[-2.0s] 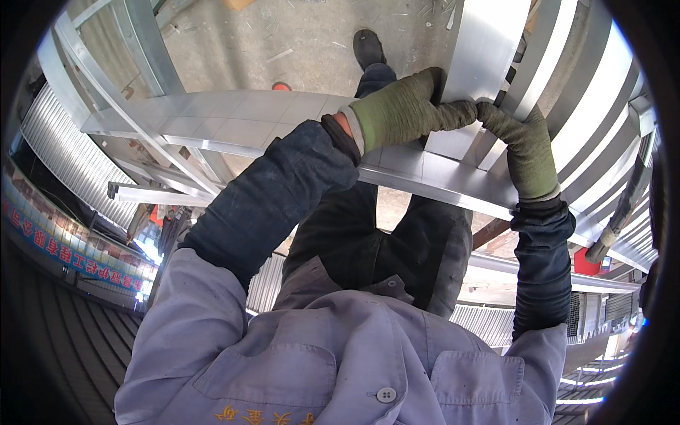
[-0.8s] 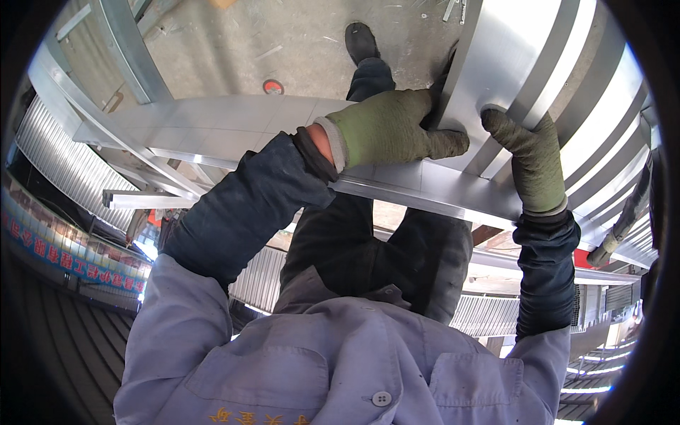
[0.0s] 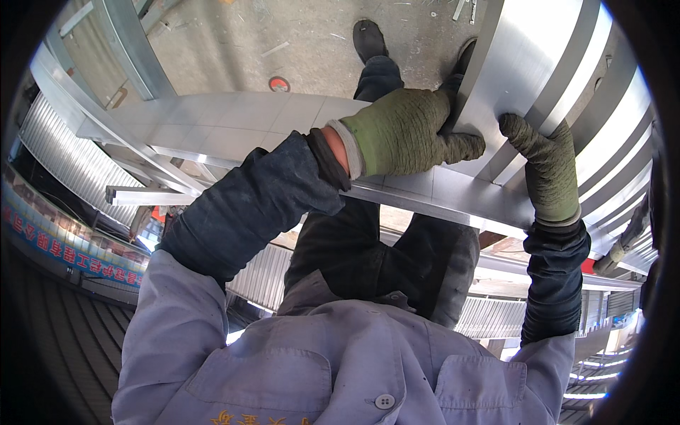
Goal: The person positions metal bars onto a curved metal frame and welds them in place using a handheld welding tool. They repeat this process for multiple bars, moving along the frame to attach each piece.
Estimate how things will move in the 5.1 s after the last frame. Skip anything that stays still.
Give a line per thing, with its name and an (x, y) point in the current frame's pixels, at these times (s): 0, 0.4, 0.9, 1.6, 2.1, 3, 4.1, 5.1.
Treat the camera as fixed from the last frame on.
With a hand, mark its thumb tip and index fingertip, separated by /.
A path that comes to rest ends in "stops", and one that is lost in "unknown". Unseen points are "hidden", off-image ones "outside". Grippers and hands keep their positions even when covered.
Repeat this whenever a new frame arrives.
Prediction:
wide silver metal bar: (523, 53) (528, 52) (521, 59) (525, 58) (523, 61) (502, 51) (504, 57) (501, 59)
left hand: (474, 148)/(451, 122) (471, 150)/(448, 128) (466, 151)/(449, 131) (466, 153)/(447, 130) (461, 151)/(449, 131) outside (559, 13)/(517, 10) (557, 10)/outside
right hand: (504, 127)/(509, 108) (504, 124)/(509, 108) (504, 123)/(506, 108) (509, 128)/(507, 116) (508, 124)/(505, 111) (498, 112)/(496, 100) (502, 105)/(497, 90) (479, 151)/(483, 159)

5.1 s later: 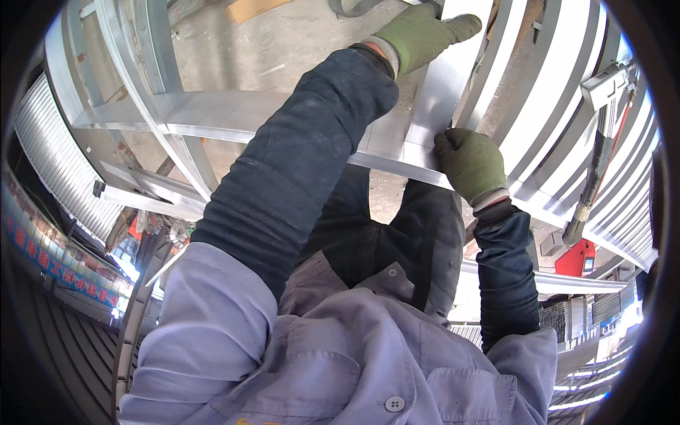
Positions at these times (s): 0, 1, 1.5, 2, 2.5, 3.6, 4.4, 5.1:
wide silver metal bar: (450, 64) (449, 72) (450, 70) (446, 70) (452, 68) outside (469, 7) (464, 8)
handheld welding gun with cable: (609, 106) (609, 106) (609, 106) (609, 106) (609, 106) (609, 106) (643, 147) (514, 174)
left hand: (481, 22)/(470, 21) (467, 24)/(461, 40) (477, 24)/(469, 44) (479, 18)/(472, 40) (484, 23)/(466, 49) (457, 29)/(441, 40) (472, 27)/(443, 38) (466, 28)/(444, 37)
right hand: (440, 135)/(445, 146) (435, 142)/(441, 147) (441, 139)/(447, 147) (442, 140)/(446, 144) (442, 141)/(447, 145) (575, 82)/(621, 86) (649, 175)/(644, 152) (566, 192)/(530, 167)

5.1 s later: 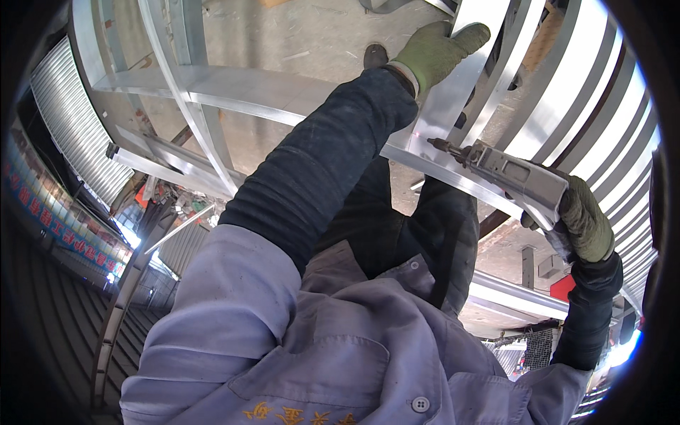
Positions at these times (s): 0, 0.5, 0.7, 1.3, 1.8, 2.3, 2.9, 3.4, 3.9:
handheld welding gun with cable: (515, 178) (504, 167) (503, 166) (504, 163) (506, 163) (514, 162) (519, 165) (523, 168) (524, 171)
left hand: (485, 35)/(465, 42) (491, 41)/(467, 40) (486, 38)/(464, 45) (487, 37)/(460, 35) (476, 38)/(458, 42) (345, 66)/(329, 69) stops
right hand: (564, 203)/(533, 177) (532, 212)/(528, 172) (532, 218)/(526, 167) (537, 196)/(525, 167) (537, 205)/(534, 165) (552, 162)/(522, 174) (550, 177)/(525, 175) (558, 180)/(530, 178) (555, 184)/(527, 179)

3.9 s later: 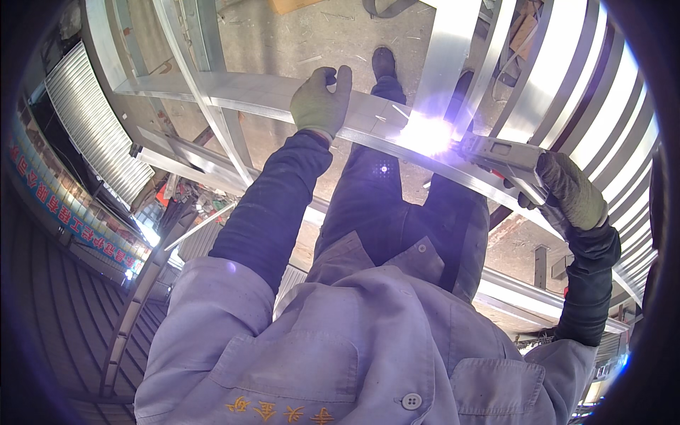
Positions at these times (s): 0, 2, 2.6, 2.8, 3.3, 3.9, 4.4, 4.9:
handheld welding gun with cable: (508, 157) (535, 362) (534, 329) (539, 305) (538, 232) (522, 175) (457, 163) (379, 233)
left hand: (348, 70)/(332, 75) (362, 101)/(352, 87) (442, 217)/(439, 202) (452, 203)/(451, 184) (472, 170)/(480, 158) (471, 183)/(461, 172) (400, 179)/(387, 165) (291, 240)/(286, 219)
right hand: (538, 168)/(517, 167) (485, 365)/(542, 354) (519, 336)/(533, 321) (527, 310)/(537, 298) (537, 245)/(540, 226) (528, 232)/(530, 219) (459, 241)/(465, 229) (405, 218)/(413, 208)

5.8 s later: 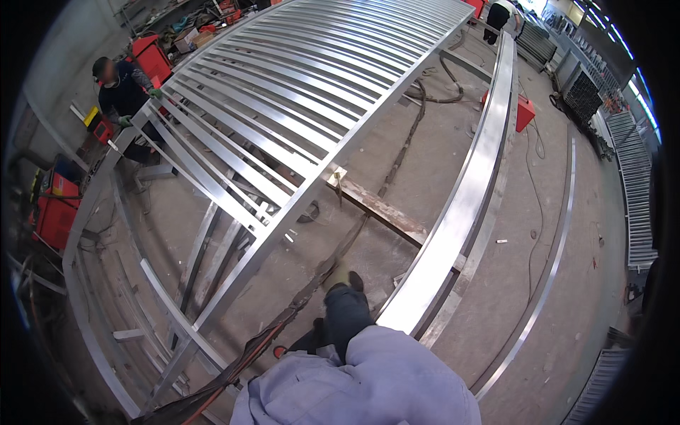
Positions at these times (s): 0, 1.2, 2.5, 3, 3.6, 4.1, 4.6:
handheld welding gun with cable: hidden (31, 233) (46, 232) (136, 176) (278, 125) (282, 151) (266, 152)
narrow silver metal bar: (187, 176) (187, 176) (187, 176) (187, 176) (187, 176) (212, 195) (211, 219)
right hand: (340, 253)/(330, 254) (352, 284)/(350, 273) (416, 265)/(413, 268) (305, 197)/(308, 189) (291, 152)/(298, 149) (295, 174)/(305, 165) (273, 203)/(275, 190)

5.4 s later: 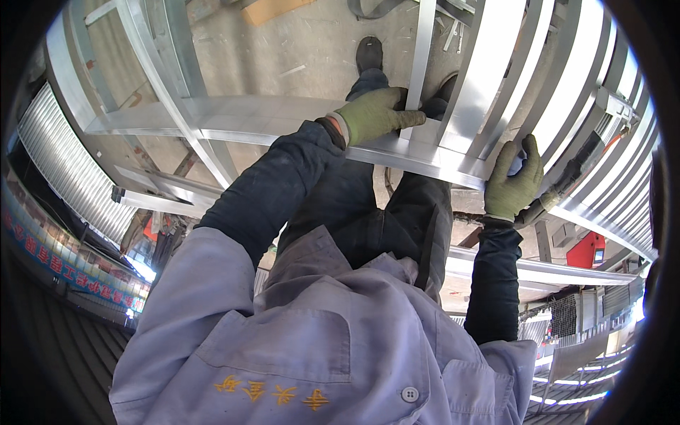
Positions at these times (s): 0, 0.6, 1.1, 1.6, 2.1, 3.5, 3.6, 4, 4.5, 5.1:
narrow silver metal bar: (423, 42) (412, 27) (412, 25) (413, 28) (417, 26) hidden hidden hidden hidden outside
left hand: (424, 118)/(410, 109) (425, 121)/(412, 109) (424, 121)/(412, 110) (424, 121)/(410, 110) (424, 120)/(413, 109) (418, 116)/(398, 103) (418, 114)/(396, 109) (421, 121)/(398, 107) (421, 116)/(397, 104) (394, 118)/(415, 112)
right hand: (510, 145)/(530, 137) (511, 148)/(530, 140) (511, 148)/(529, 140) (510, 147)/(529, 140) (511, 147)/(530, 139) (497, 140)/(517, 131) stops

